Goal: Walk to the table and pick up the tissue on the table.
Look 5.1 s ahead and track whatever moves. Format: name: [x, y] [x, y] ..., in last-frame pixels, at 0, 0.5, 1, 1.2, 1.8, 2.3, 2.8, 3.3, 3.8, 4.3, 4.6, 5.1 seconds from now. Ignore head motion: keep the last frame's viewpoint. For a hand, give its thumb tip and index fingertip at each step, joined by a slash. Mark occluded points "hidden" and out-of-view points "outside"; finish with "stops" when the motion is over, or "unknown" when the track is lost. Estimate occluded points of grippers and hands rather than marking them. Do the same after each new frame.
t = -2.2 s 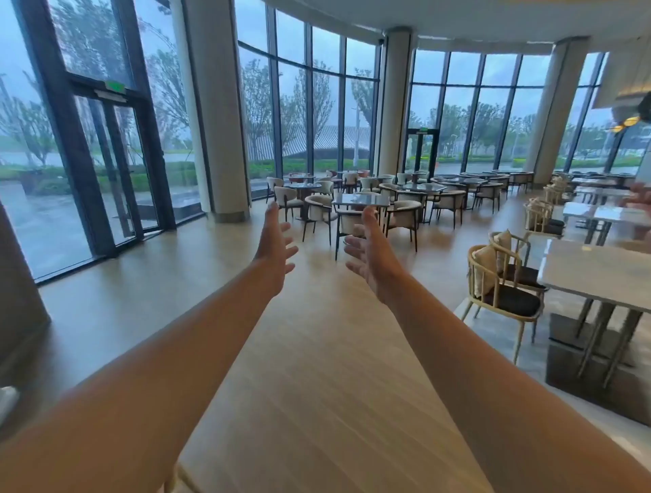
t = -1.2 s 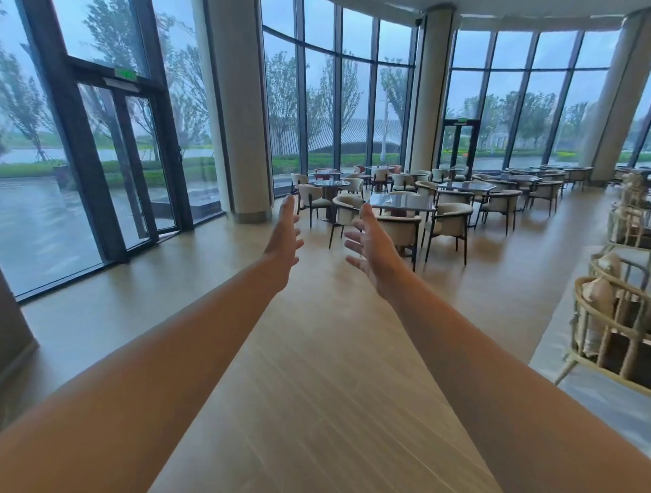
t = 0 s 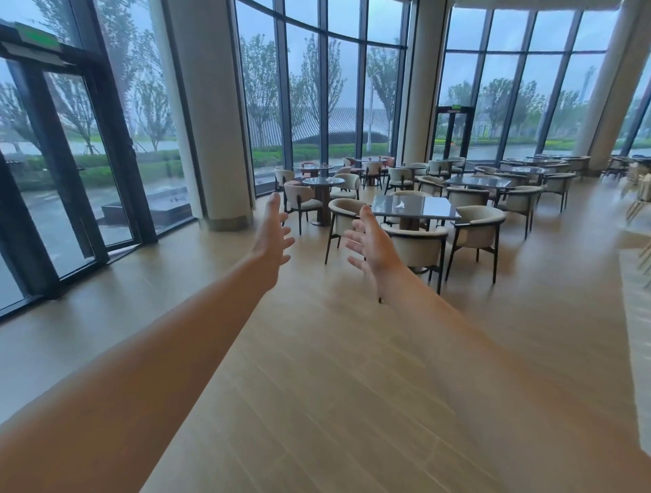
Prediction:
left hand: [278, 195]/[288, 216] [287, 167]/[292, 183] [277, 161]/[281, 172] [283, 162]/[286, 172] [286, 155]/[289, 163] [287, 150]/[290, 157] [296, 151]/[298, 157] [298, 148]/[300, 153] [326, 148]/[329, 153] [357, 151]/[361, 156] [368, 154]/[372, 159] [388, 159]/[391, 165]
right hand: [363, 206]/[354, 219] [334, 169]/[330, 180] [312, 164]/[310, 172] [314, 165]/[312, 171] [308, 158]/[307, 164] [304, 153]/[304, 159] [312, 154]/[312, 158] [313, 149]/[313, 153] [336, 150]/[338, 154] [365, 152]/[367, 156] [378, 156]/[380, 160] [394, 160]/[396, 165]

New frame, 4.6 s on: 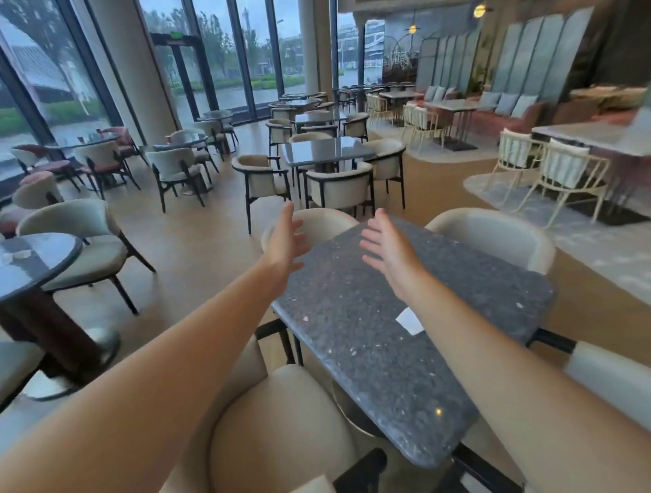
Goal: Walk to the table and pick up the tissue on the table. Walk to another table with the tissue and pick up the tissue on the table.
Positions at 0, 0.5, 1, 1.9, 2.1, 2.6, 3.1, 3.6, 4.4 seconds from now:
crumpled white tissue: [410, 321] [410, 321] [410, 321] [410, 308] [399, 287] [287, 235] outside outside outside
left hand: [291, 204]/[307, 223] [373, 196]/[384, 216] [406, 262]/[413, 277] [409, 298]/[405, 292] [395, 281]/[401, 273] [284, 231]/[280, 227] outside outside outside
right hand: [376, 212]/[368, 220] [440, 202]/[428, 216] [440, 277]/[432, 288] [420, 295]/[419, 288] [407, 274]/[406, 268] [288, 228]/[285, 223] outside outside outside

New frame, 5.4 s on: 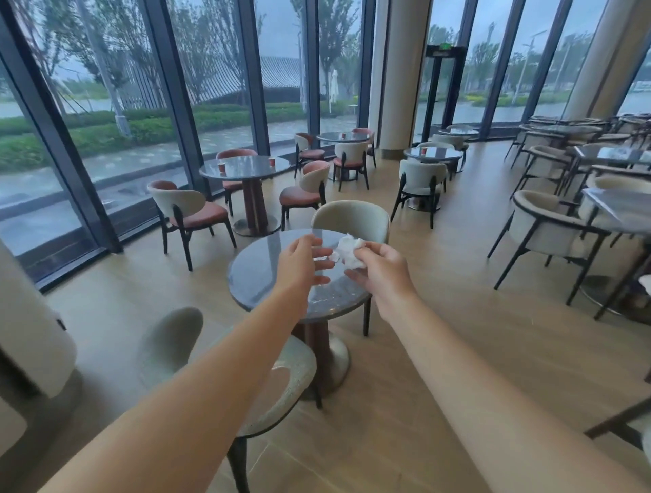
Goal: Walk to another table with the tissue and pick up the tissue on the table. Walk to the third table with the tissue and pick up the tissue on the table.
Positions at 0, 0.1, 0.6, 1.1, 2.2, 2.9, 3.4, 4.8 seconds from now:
crumpled white tissue: [349, 252] [356, 238] [361, 205] [359, 187] [326, 248] [336, 209] [390, 161] [505, 125]
stained white tissue: [328, 257] [328, 257] [328, 257] [328, 257] [323, 258] [336, 215] [390, 165] [506, 129]
left hand: [309, 239]/[323, 244] [319, 226]/[332, 229] [321, 189]/[339, 200] [332, 174]/[344, 182] [314, 240]/[321, 247] [332, 204]/[332, 208] [388, 155]/[390, 163] [500, 125]/[503, 124]
right hand: [356, 250]/[355, 246] [362, 235]/[361, 233] [361, 201]/[361, 199] [360, 185]/[359, 184] [329, 245]/[327, 249] [337, 207]/[337, 206] [393, 155]/[393, 155] [507, 121]/[510, 121]

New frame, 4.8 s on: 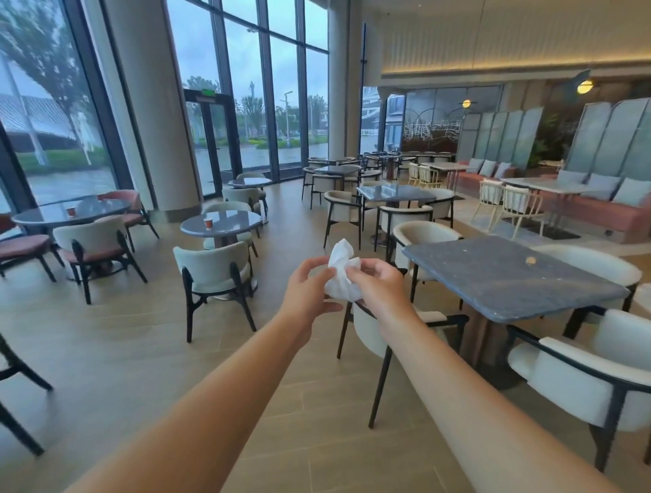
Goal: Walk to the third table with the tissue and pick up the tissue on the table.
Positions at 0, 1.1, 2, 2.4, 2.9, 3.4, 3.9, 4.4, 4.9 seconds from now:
crumpled white tissue: [343, 271] [174, 208] [12, 220] outside outside outside outside outside outside
stained white tissue: [343, 271] [175, 204] [13, 220] outside outside outside outside outside outside
left hand: [331, 272]/[334, 264] [169, 209]/[162, 203] [10, 210]/outside outside outside outside outside outside outside
right hand: [348, 264]/[352, 260] [179, 206]/[178, 205] [9, 213]/[8, 217] outside outside outside outside outside outside

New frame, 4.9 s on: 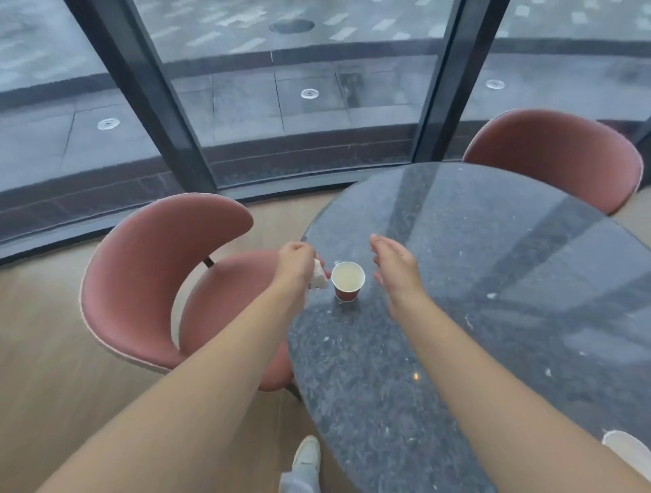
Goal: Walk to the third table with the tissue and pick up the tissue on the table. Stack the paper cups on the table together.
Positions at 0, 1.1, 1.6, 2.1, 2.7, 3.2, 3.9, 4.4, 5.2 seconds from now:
crumpled white tissue: [317, 274] [368, 254] [560, 311] outside [602, 455] [585, 445] outside hidden hidden
stained white tissue: [317, 274] [368, 254] [560, 311] outside [602, 455] [585, 445] outside hidden hidden
red paper cup: [348, 282] [410, 235] [642, 305] outside outside [623, 451] outside hidden hidden
red paper cup: [629, 453] [629, 453] [629, 453] [629, 453] [629, 453] [629, 453] outside hidden hidden
left hand: [306, 261]/[312, 256] [400, 212]/[398, 234] outside/[622, 304] outside [650, 437]/[650, 456] [620, 429]/[619, 432] outside unknown
right hand: [369, 240]/[368, 241] [430, 238]/[415, 237] outside outside outside outside outside unknown

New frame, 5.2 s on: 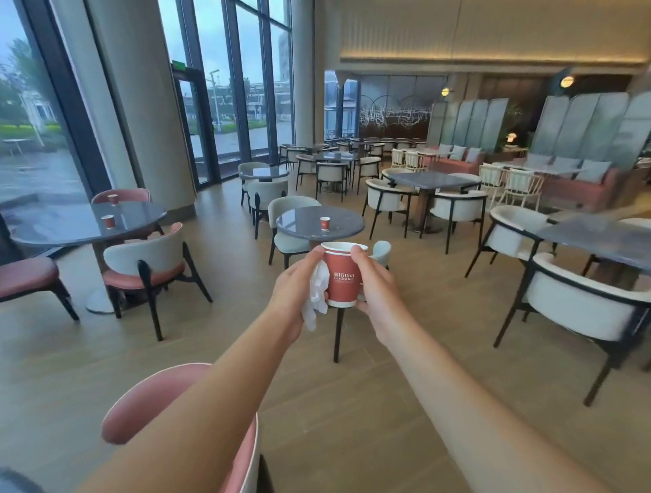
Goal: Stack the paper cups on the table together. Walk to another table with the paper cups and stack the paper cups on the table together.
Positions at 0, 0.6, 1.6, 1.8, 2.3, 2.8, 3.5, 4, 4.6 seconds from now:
crumpled white tissue: [316, 293] [336, 242] [287, 194] [277, 195] [286, 183] [294, 184] [320, 210] [318, 221] [314, 209]
stained white tissue: [316, 293] [336, 242] [287, 194] [277, 195] [286, 183] [294, 184] [320, 210] [318, 221] [314, 209]
red paper cup: [342, 272] [353, 228] [295, 187] [285, 187] [293, 177] [300, 180] [326, 207] [326, 219] [321, 205]
red paper cup: [342, 281] [354, 229] [296, 182] [286, 183] [291, 175] [299, 177] [324, 207] [323, 218] [319, 204]
red paper cup: [324, 223] [324, 223] [324, 223] [324, 223] [324, 223] [324, 223] [324, 223] [324, 223] [319, 209]
left hand: [322, 249]/[335, 271] [341, 213]/[348, 226] [287, 177]/[290, 187] [277, 180]/[281, 188] [287, 171]/[291, 177] [296, 174]/[298, 180] [323, 205]/[324, 206] [322, 215]/[323, 216] [318, 203]/[319, 206]
right hand: [350, 248]/[339, 259] [358, 212]/[352, 219] [296, 179]/[292, 182] [286, 180]/[283, 183] [294, 171]/[291, 173] [301, 175]/[300, 178] [326, 207]/[327, 208] [325, 219]/[330, 220] [320, 204]/[322, 205]

